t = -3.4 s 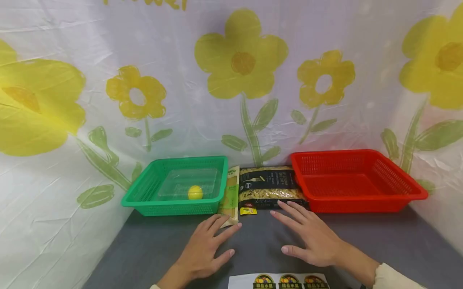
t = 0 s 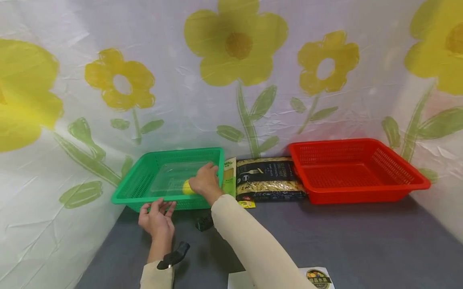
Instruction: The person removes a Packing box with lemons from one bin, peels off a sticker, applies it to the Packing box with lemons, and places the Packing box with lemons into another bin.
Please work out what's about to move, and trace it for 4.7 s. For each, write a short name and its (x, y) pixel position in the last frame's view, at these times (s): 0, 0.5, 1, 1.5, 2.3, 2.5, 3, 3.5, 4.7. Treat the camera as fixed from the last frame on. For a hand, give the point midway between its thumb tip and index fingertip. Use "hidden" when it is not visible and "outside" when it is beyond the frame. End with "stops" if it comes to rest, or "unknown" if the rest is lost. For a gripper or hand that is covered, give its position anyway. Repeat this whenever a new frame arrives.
clear plastic box with lemon: (181, 179) (177, 178) (175, 179) (172, 175) (182, 170) (191, 168) (225, 167) (249, 176) (274, 219)
right hand: (198, 169) (195, 169) (195, 167) (196, 164) (213, 157) (223, 155) (257, 156) (279, 167) (301, 209)

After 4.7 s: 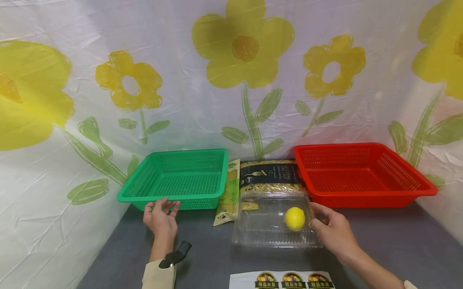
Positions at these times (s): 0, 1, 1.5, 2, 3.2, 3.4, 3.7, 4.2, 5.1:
left hand: (157, 200) (167, 202) (199, 204) (236, 239) (248, 277) stops
right hand: (303, 212) (306, 209) (295, 218) (272, 249) (257, 275) (257, 275) (257, 275) (261, 275) (264, 268)

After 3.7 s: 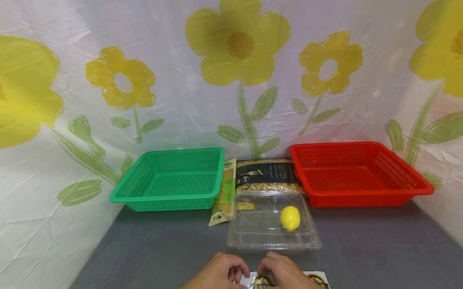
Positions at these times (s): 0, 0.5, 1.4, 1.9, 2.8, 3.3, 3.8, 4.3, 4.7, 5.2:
round black and yellow sticker: (261, 282) (260, 283) (265, 281) (269, 262) (270, 216) (270, 213) stops
left hand: (243, 278) (243, 278) (244, 279) (247, 262) (256, 215) (256, 213) stops
right hand: (253, 277) (256, 277) (260, 270) (261, 252) (265, 209) (265, 206) (265, 206) (266, 206) (266, 206) (265, 209)

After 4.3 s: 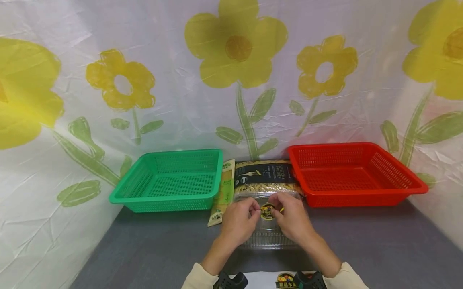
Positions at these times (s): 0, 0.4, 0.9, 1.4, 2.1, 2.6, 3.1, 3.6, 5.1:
clear plastic box with lemon: (270, 222) (270, 222) (270, 222) (270, 222) (270, 222) (270, 222) (270, 222) (272, 220) (267, 196)
round black and yellow sticker: (268, 212) (267, 212) (266, 213) (266, 212) (267, 210) (267, 210) (267, 210) (268, 210) (261, 186)
left hand: (254, 209) (253, 210) (252, 211) (252, 213) (241, 204) (226, 206) (228, 210) (229, 209) (221, 189)
right hand: (264, 206) (264, 206) (263, 209) (263, 205) (292, 180) (338, 168) (371, 179) (375, 191) (378, 192)

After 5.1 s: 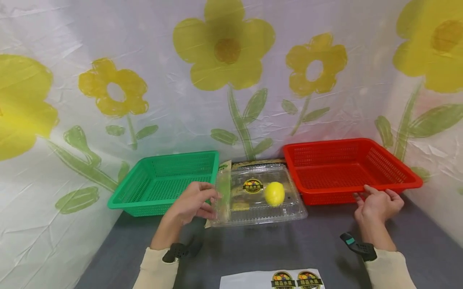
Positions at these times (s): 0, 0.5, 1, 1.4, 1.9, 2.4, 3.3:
clear plastic box with lemon: (259, 196) (285, 170) (324, 162) (335, 161) (332, 169) stops
round black and yellow sticker: (253, 186) (280, 158) (319, 151) (332, 150) (333, 162) (333, 164) (331, 166)
left hand: (215, 191) (244, 166) (280, 158) (296, 158) (303, 162) (303, 165) (294, 175)

